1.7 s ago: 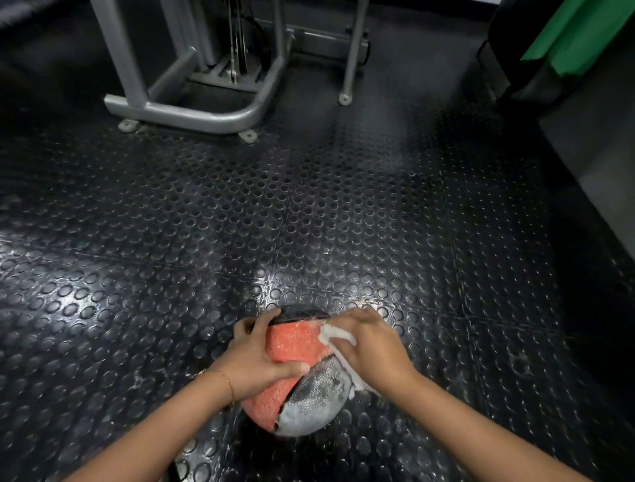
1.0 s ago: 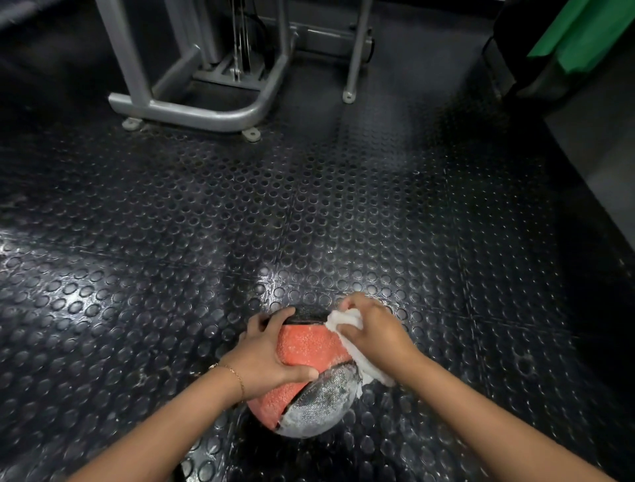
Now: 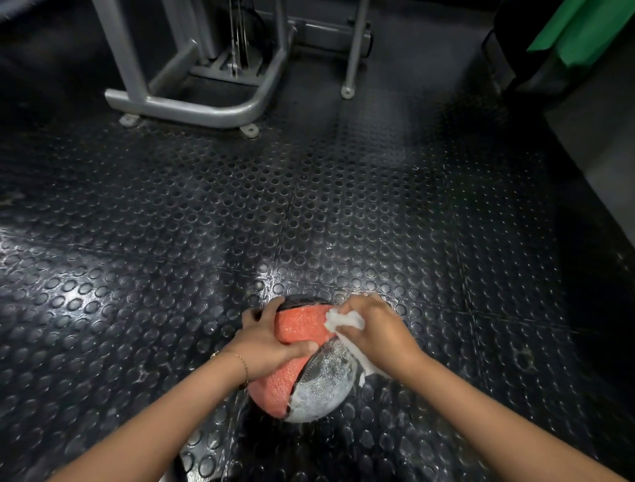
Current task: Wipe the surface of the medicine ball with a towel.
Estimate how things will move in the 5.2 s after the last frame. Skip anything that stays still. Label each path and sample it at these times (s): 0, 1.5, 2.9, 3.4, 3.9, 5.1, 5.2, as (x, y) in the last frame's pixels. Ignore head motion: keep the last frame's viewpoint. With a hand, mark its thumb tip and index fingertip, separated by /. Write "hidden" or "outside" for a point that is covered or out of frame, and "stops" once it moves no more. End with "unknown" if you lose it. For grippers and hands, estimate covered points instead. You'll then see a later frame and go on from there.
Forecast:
red and black medicine ball: (302, 361) (303, 358) (307, 360) (310, 353) (314, 353) (311, 348) (313, 347)
small white towel: (346, 331) (338, 307) (341, 325) (336, 299) (345, 298) (360, 319) (366, 310)
left hand: (315, 347)/(284, 293) (314, 345)/(283, 292) (332, 355)/(317, 288) (337, 333)/(313, 279) (322, 341)/(307, 286) (320, 344)/(317, 281) (325, 343)/(320, 281)
right hand: (333, 323)/(336, 319) (331, 309)/(334, 280) (338, 325)/(321, 308) (335, 292)/(328, 279) (342, 299)/(336, 281) (355, 323)/(352, 298) (364, 312)/(359, 297)

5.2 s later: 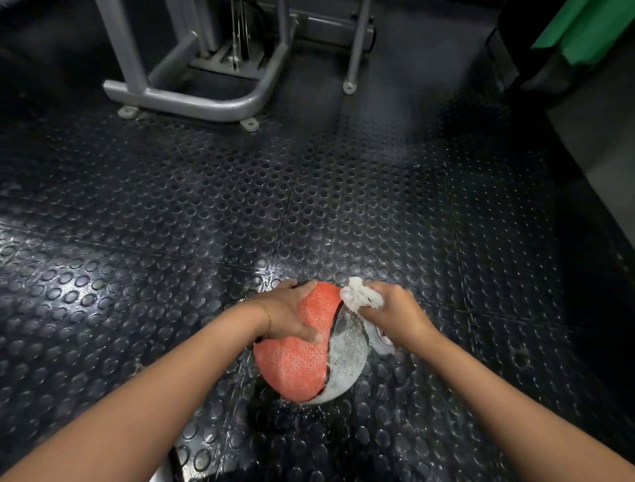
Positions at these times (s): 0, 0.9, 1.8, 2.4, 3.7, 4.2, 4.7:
red and black medicine ball: (311, 343) (309, 342) (309, 339) (308, 335) (307, 330) stops
small white towel: (364, 306) (359, 317) (350, 310) (338, 301) (349, 322) (345, 307) (343, 305)
left hand: (323, 339)/(318, 276) (320, 336)/(312, 276) (319, 331)/(327, 275) (319, 335)/(325, 272) (325, 321)/(321, 264) (324, 313)/(318, 260) (316, 317)/(317, 263)
right hand: (362, 308)/(358, 293) (347, 311)/(341, 293) (345, 308)/(331, 289) (341, 298)/(322, 274) (358, 340)/(340, 313) (350, 317)/(337, 292) (342, 305)/(331, 281)

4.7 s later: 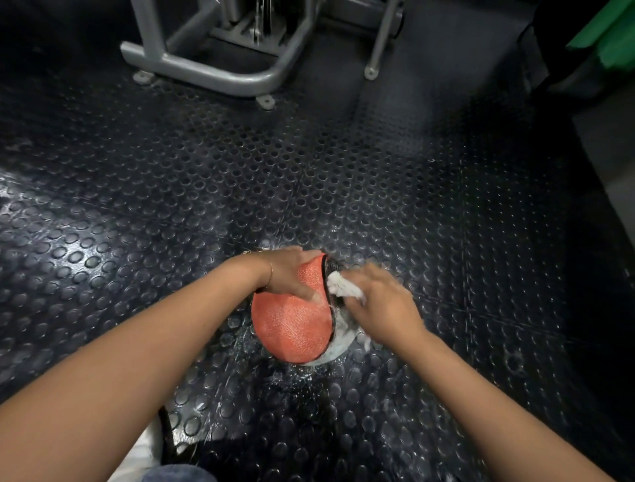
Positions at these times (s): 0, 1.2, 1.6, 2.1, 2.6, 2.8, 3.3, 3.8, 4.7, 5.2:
red and black medicine ball: (305, 308) (303, 294) (303, 290) (300, 289) (296, 285) (295, 282) (296, 280) (296, 279) (299, 279) (298, 291)
small white towel: (344, 290) (342, 285) (343, 284) (345, 297) (334, 273) (334, 284) (339, 277) (338, 278) (340, 289) (337, 288)
left hand: (316, 299)/(322, 247) (314, 289)/(324, 235) (315, 284)/(318, 232) (310, 282)/(310, 232) (306, 273)/(294, 226) (302, 270)/(286, 227) (305, 263)/(285, 223) (304, 263)/(283, 223) (307, 261)/(283, 223) (302, 291)/(312, 236)
right hand: (344, 290)/(335, 266) (339, 287)/(331, 264) (342, 287)/(336, 268) (342, 296)/(337, 275) (333, 276)/(327, 259) (333, 290)/(329, 265) (339, 280)/(335, 259) (336, 279)/(331, 259) (338, 294)/(336, 271) (338, 301)/(335, 277)

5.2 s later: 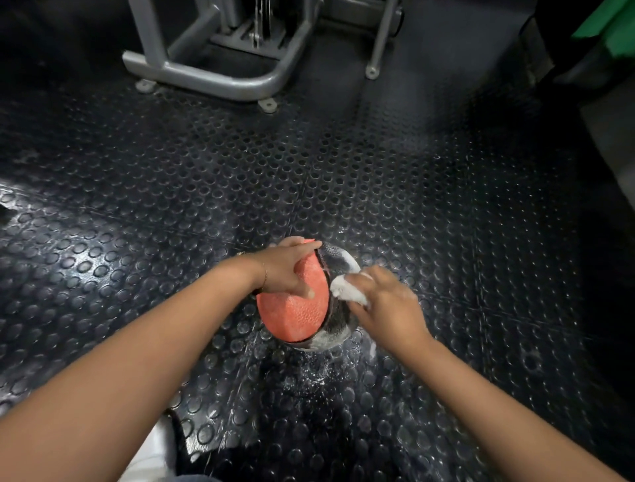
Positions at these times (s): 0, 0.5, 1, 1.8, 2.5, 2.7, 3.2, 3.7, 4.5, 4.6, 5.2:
red and black medicine ball: (309, 295) (309, 306) (314, 304) (302, 312) (302, 304) (299, 307) (299, 322) (296, 320) (297, 313) stops
small white towel: (348, 291) (345, 299) (357, 279) (342, 282) (345, 286) (343, 300) (357, 302) (353, 305) (357, 300) (355, 307) (361, 310)
left hand: (313, 295)/(321, 239) (329, 313)/(328, 255) (333, 311)/(335, 253) (308, 330)/(314, 261) (311, 310)/(314, 249) (318, 318)/(317, 249) (302, 357)/(310, 279) (295, 351)/(302, 274) (298, 336)/(306, 264) (298, 335)/(306, 263) (304, 335)/(310, 263)
right hand: (350, 305)/(345, 280) (339, 312)/(342, 288) (353, 271)/(348, 257) (339, 280)/(332, 259) (345, 287)/(337, 262) (340, 308)/(335, 285) (350, 292)/(343, 277) (346, 297)/(341, 279) (352, 290)/(344, 279) (350, 297)/(344, 283) (359, 301)/(351, 292)

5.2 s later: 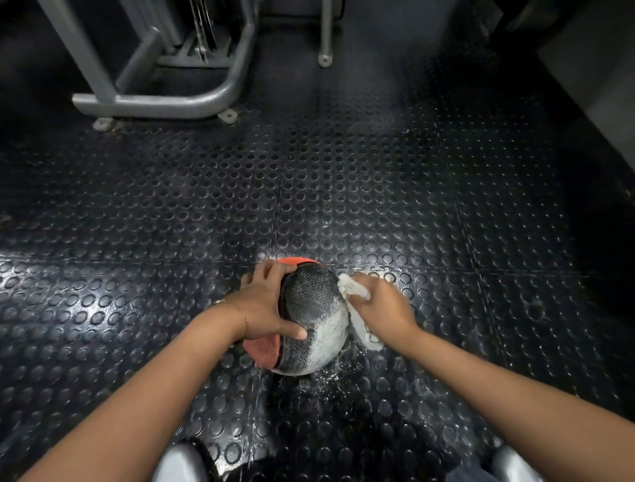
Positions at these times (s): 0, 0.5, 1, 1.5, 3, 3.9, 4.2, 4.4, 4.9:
red and black medicine ball: (295, 317) (295, 313) (294, 305) (293, 304) (288, 303) (285, 303) stops
small white towel: (355, 300) (350, 304) (354, 289) (351, 287) (327, 275) (322, 269) (322, 277) (318, 271) (312, 282)
left hand: (304, 337)/(296, 266) (308, 325)/(295, 259) (310, 304)/(295, 245) (309, 302)/(297, 244) (300, 291)/(278, 242) (291, 290)/(262, 248) (288, 286)/(264, 245) (285, 288)/(260, 247) (284, 286)/(257, 246)
right hand: (352, 292)/(343, 284) (345, 297)/(337, 283) (349, 285)/(340, 273) (347, 281)/(339, 268) (323, 276)/(319, 268) (316, 273)/(308, 256) (324, 282)/(308, 258) (323, 272)/(303, 251) (328, 292)/(296, 269)

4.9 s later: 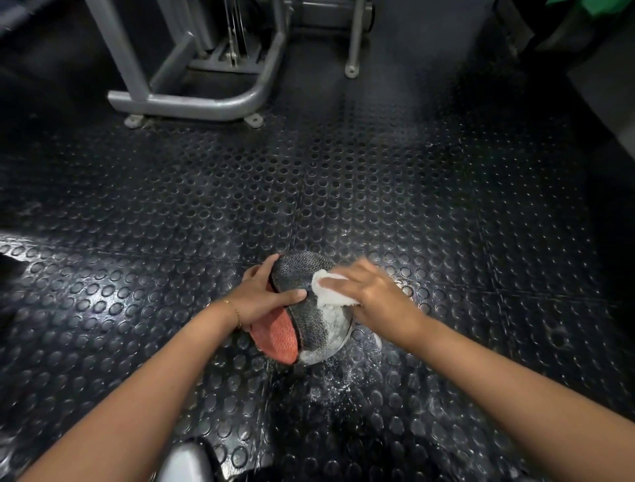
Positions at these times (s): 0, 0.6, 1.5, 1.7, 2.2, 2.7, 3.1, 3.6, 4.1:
small white towel: (333, 290) (339, 285) (347, 281) (339, 296) (351, 283) (340, 290) stops
left hand: (305, 292)/(279, 250) (313, 290)/(285, 248) (312, 282)/(275, 252) (308, 284)/(274, 252) (300, 287)/(266, 254) (293, 291)/(263, 251) (298, 306)/(287, 254) (301, 291)/(280, 248) (304, 290)/(280, 247)
right hand: (349, 302)/(319, 276) (356, 297)/(329, 272) (357, 292)/(336, 262) (354, 317)/(330, 285) (355, 287)/(339, 265) (349, 297)/(331, 263) (344, 298)/(328, 266) (338, 303)/(327, 269) (344, 299)/(330, 266)

